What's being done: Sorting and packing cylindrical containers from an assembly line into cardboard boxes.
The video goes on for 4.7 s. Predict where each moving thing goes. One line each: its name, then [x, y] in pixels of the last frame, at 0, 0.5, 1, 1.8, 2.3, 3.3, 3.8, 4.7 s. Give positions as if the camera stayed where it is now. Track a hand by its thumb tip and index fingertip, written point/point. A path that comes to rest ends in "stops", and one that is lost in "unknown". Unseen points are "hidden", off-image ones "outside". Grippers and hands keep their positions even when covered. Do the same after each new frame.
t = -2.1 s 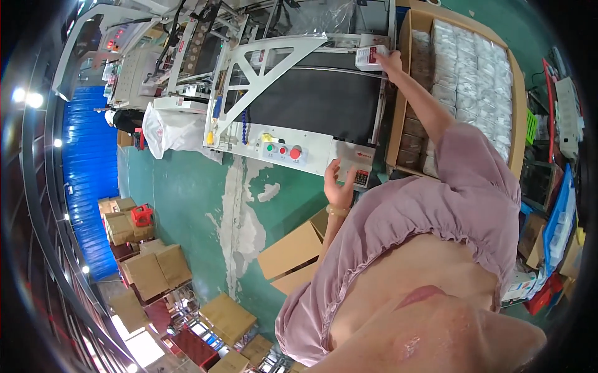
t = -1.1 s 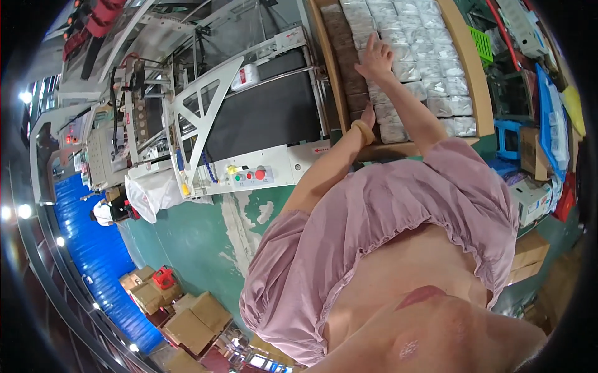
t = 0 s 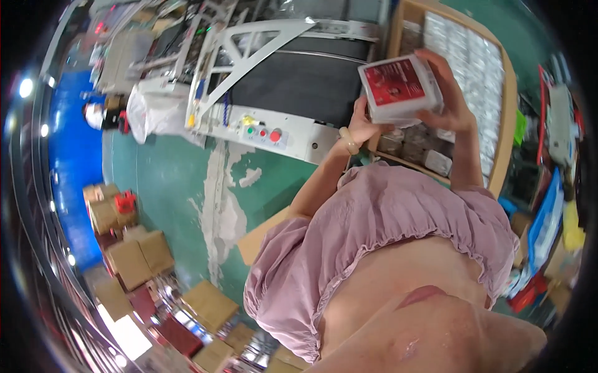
clear plastic container with red label: [400, 88] [246, 74] [339, 36] [301, 51] [301, 51] [301, 51] hidden hidden
clear plastic container with red label: hidden [348, 137] [338, 149] [325, 150] [343, 139] [365, 46] [351, 48] [282, 49]
clear plastic container with red label: hidden hidden hidden hidden hidden [335, 151] [329, 147] [359, 136]
left hand: [392, 129]/[382, 99] [359, 155]/[348, 130] [349, 160]/[338, 143] [347, 170]/[331, 144] [360, 158]/[345, 134] [348, 165]/[329, 145] [346, 167]/[326, 146] [369, 159]/[347, 132]
right hand: [423, 116]/[419, 53] [391, 42]/[372, 38] [374, 31]/[377, 41] [362, 47]/[367, 48] [366, 159]/[352, 107] [366, 41]/[384, 45] [365, 49]/[375, 51] [380, 152]/[365, 119]

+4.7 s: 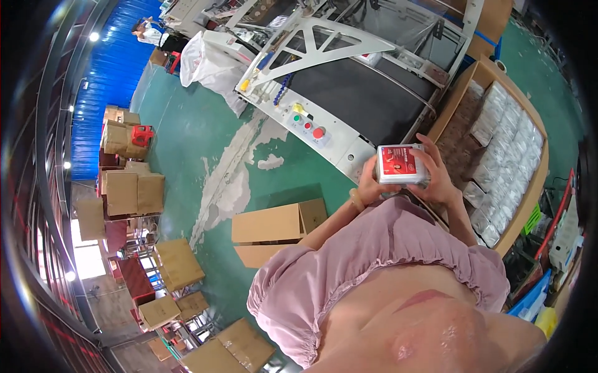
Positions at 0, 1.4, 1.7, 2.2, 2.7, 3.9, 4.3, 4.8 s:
clear plastic container with red label: [400, 164] [431, 86] [428, 88] [399, 71] [399, 71] hidden hidden hidden
clear plastic container with red label: hidden [383, 167] [383, 167] [385, 166] [398, 162] [428, 88] [410, 78] [410, 78]
clear plastic container with red label: hidden hidden hidden hidden hidden [380, 174] [386, 168] [399, 161]
left hand: [398, 189]/[389, 157] [386, 189]/[374, 159] [384, 189]/[371, 159] [386, 187]/[373, 158] [395, 178]/[392, 158] [373, 177]/[367, 159] [380, 168]/[374, 154] [380, 151]/[392, 161]
right hand: [412, 186]/[413, 151] [435, 86]/[452, 98] [433, 85]/[445, 97] [421, 112]/[420, 103] [410, 182]/[407, 148] [432, 82]/[444, 94] [425, 104]/[430, 97] [409, 174]/[413, 145]

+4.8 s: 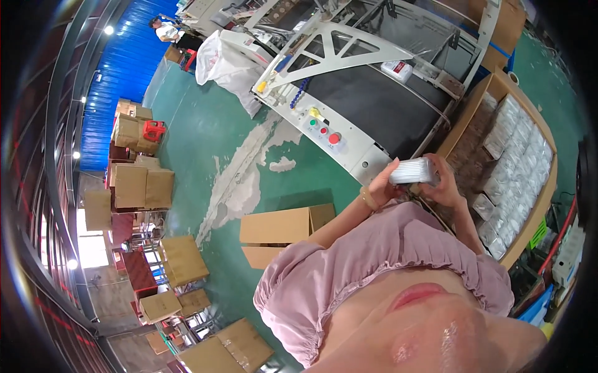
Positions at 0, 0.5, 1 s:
clear plastic container with red label: [412, 172] [443, 107] [446, 103]
left hand: [394, 160]/[406, 171] [368, 173]/[378, 178] [362, 173]/[369, 176]
right hand: [421, 185]/[428, 156] [453, 108]/[455, 110] [450, 101]/[467, 113]

